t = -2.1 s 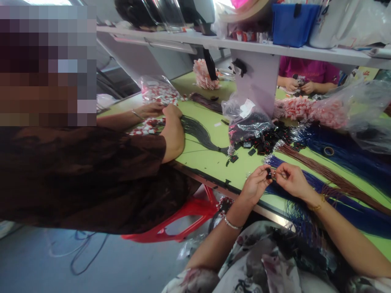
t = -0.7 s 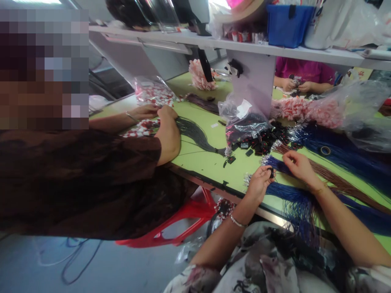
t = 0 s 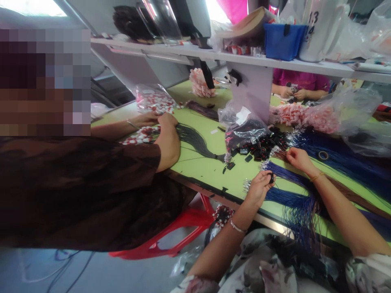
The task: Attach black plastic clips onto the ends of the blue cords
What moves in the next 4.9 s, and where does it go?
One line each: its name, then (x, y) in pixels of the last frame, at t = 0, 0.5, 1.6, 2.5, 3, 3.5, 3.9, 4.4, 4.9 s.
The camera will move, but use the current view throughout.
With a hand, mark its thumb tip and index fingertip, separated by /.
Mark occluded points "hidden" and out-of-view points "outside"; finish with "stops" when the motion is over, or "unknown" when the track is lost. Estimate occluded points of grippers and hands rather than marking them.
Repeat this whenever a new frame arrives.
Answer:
black plastic clip: hidden hidden hidden hidden hidden (247, 160) (262, 176) (265, 179) (264, 183)
dark blue cord: (287, 154) (277, 160) (275, 178) hidden hidden hidden hidden hidden hidden
blue cord: hidden hidden hidden hidden hidden (272, 174) (269, 174) (271, 178) (269, 183)
left hand: (272, 176)/(271, 174) (271, 177)/(270, 174) (270, 178)/(269, 174) (303, 251)/(310, 250) (253, 161)/(254, 158) (247, 159)/(247, 154) (262, 176)/(263, 169) (265, 179)/(266, 172) (266, 181)/(264, 177)
right hand: (289, 157)/(289, 158) (278, 163)/(278, 166) (277, 180)/(280, 184) (275, 184)/(276, 186) (271, 193)/(271, 195) (271, 179)/(273, 181) (271, 177)/(273, 181) (273, 181)/(276, 186) (270, 184)/(272, 189)

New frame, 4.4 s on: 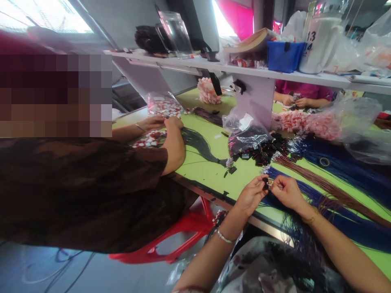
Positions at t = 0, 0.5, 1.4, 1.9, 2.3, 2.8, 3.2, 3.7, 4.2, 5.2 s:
brown cord: hidden hidden hidden (274, 164) (273, 181) (273, 183) (273, 185) hidden hidden hidden
dark blue cord: hidden hidden hidden hidden hidden hidden hidden hidden (284, 151) (276, 184)
right hand: (273, 187)/(276, 191) (271, 189)/(272, 194) (287, 175)/(288, 177) (275, 167)/(275, 169) (276, 184)/(276, 186) (274, 187)/(275, 188) (273, 187)/(273, 190) (279, 176)/(278, 181) (284, 151)/(284, 154) (277, 186)/(280, 189)

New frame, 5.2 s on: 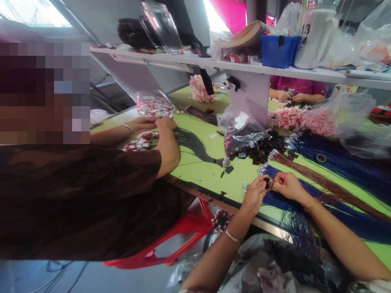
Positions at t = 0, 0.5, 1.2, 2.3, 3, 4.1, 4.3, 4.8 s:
left hand: (268, 182)/(268, 177) (269, 183)/(269, 178) (271, 184)/(270, 179) (252, 162)/(254, 161) (263, 184)/(262, 177) (266, 188)/(264, 182) (267, 188)/(265, 183) (266, 180)/(265, 174)
right hand: (275, 184)/(278, 187) (275, 184)/(277, 187) (274, 184)/(276, 188) (272, 191)/(271, 194) (271, 185)/(272, 187) (268, 192)/(270, 197) (270, 187)/(270, 191) (272, 163)/(273, 166)

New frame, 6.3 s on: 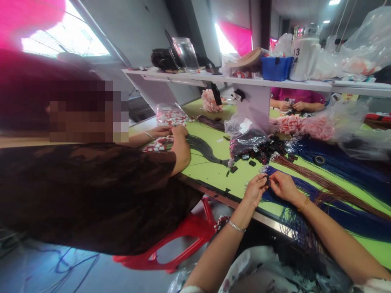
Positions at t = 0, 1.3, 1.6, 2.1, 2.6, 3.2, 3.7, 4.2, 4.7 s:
dark blue cord: hidden hidden hidden (291, 158) (275, 166) (276, 176) stops
right hand: (272, 182)/(271, 183) (272, 182)/(274, 187) (283, 164)/(282, 167) (293, 160)/(293, 161) (276, 169)/(276, 172) (276, 177)/(279, 180) stops

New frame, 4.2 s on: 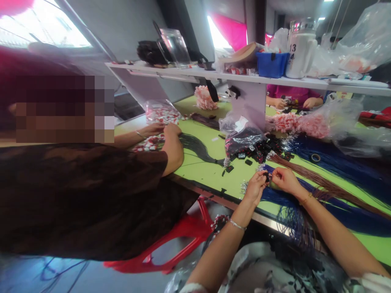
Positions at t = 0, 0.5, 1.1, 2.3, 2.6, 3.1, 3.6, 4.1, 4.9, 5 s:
black plastic clip: hidden hidden hidden hidden hidden (249, 173) (260, 178) (259, 179) (261, 181) (263, 181)
blue cord: hidden hidden hidden hidden hidden (265, 172) (265, 177) (265, 178) (265, 179) hidden
left hand: (268, 177)/(267, 173) (270, 178)/(268, 173) (270, 179)/(268, 174) (248, 167)/(252, 166) (246, 168)/(244, 165) (249, 174)/(249, 168) (259, 180)/(259, 172) (259, 180)/(259, 174) (263, 182)/(261, 176) (263, 182)/(261, 177)
right hand: (274, 177)/(275, 180) (272, 179)/(274, 181) (273, 178)/(274, 181) (270, 186)/(270, 188) (271, 181)/(271, 184) (267, 175)/(266, 176) (266, 179)/(267, 183) (266, 181)/(267, 183) (265, 182)/(266, 186) (269, 178)/(268, 181)

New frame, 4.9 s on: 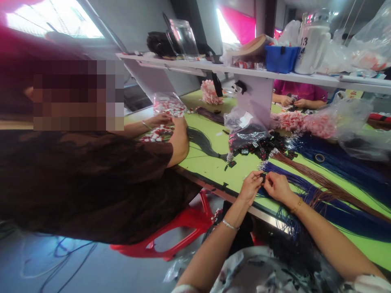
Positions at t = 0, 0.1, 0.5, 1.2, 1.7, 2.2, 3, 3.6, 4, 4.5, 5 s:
black plastic clip: (263, 178) (264, 179) (265, 174) (265, 172) (264, 174) (265, 175) (267, 176) (267, 175) stops
brown cord: hidden hidden hidden (270, 162) (270, 174) (270, 175) hidden hidden hidden hidden hidden
dark blue cord: hidden hidden hidden hidden hidden hidden hidden (291, 156) (274, 157) (274, 173) (273, 172)
left hand: (265, 180)/(263, 174) (265, 180)/(263, 174) (266, 176)/(265, 171) (264, 174)/(264, 169) (264, 175)/(264, 169) (266, 176)/(265, 171) (267, 176)/(267, 172) (268, 175)/(267, 171) (269, 172)/(268, 169) (267, 173)/(266, 168) (270, 175)/(269, 170)
right hand: (267, 180)/(267, 184) (271, 176)/(270, 179) (283, 170)/(283, 172) (269, 166)/(270, 169) (272, 177)/(274, 181) (271, 177)/(273, 182) (288, 160)/(288, 161) (292, 157)/(292, 159) (275, 159)/(275, 162) (275, 174)/(276, 177) (274, 175)/(275, 178)

